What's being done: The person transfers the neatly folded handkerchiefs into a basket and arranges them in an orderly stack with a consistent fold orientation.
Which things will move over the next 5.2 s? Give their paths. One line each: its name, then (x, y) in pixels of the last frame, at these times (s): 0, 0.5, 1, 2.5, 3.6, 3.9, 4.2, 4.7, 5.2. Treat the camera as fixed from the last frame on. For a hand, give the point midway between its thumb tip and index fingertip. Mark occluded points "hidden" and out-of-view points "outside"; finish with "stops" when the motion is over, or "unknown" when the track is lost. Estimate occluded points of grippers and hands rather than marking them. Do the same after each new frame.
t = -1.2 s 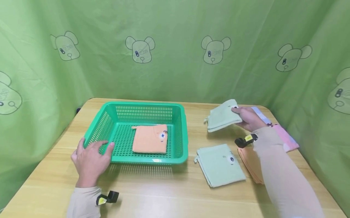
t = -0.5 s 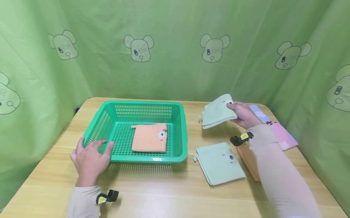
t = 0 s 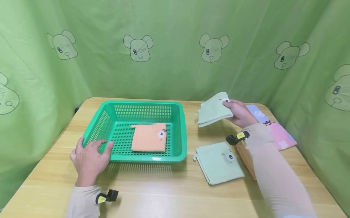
light green folded handkerchief with bear face: (214, 110) (211, 108) (208, 105) (202, 103) (196, 103) (194, 103) (192, 103) (187, 104) (182, 104)
right hand: (229, 101) (227, 98) (224, 96) (217, 94) (212, 93) (209, 93) (206, 93) (201, 94) (196, 94)

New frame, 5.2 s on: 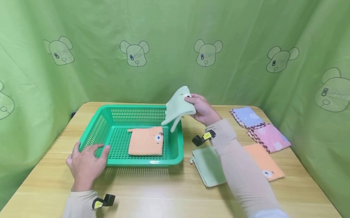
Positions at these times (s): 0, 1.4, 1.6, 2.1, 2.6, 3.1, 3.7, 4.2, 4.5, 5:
light green folded handkerchief with bear face: (178, 107) (166, 114) (165, 115) (162, 117) (158, 119) (155, 119) (152, 120) (147, 122) (145, 124) (143, 126)
right hand: (192, 97) (178, 103) (176, 105) (172, 107) (169, 109) (166, 109) (163, 109) (158, 112) (156, 114) (155, 116)

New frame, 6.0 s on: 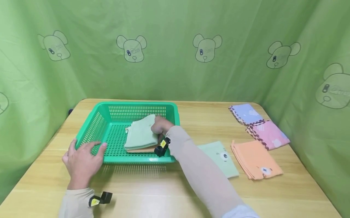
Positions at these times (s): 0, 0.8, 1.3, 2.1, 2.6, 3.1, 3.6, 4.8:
right hand: (165, 125) (164, 125) (164, 122) (162, 116) (170, 107) (193, 100) (221, 103) (247, 114)

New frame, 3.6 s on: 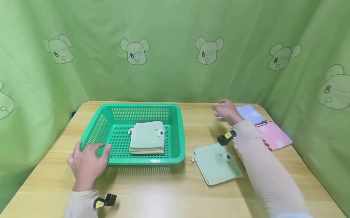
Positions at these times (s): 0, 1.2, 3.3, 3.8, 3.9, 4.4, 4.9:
blue folded handkerchief with striped trim: (250, 114) (247, 113) (232, 121) (232, 121) (232, 121) (231, 120) (228, 120)
right hand: (223, 104) (249, 115) (252, 119) (252, 125) (252, 125) (247, 120) (244, 123)

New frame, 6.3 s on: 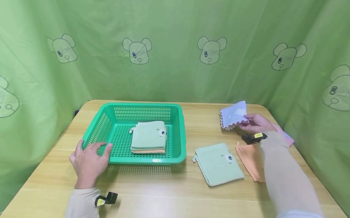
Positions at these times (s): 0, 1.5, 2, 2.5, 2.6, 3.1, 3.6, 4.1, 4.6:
blue folded handkerchief with striped trim: (234, 115) (231, 111) (228, 107) (227, 105) (227, 105) (223, 103) (220, 102) (216, 102) (210, 100)
right hand: (249, 115) (247, 108) (243, 102) (242, 100) (242, 100) (239, 98) (236, 96) (231, 95) (226, 94)

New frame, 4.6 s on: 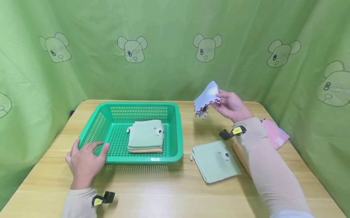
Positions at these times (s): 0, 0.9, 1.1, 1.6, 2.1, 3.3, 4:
blue folded handkerchief with striped trim: (207, 98) (198, 98) (196, 97) (190, 98) (184, 100) (170, 104) (164, 107)
right hand: (222, 92) (213, 91) (211, 91) (205, 91) (199, 93) (185, 97) (179, 100)

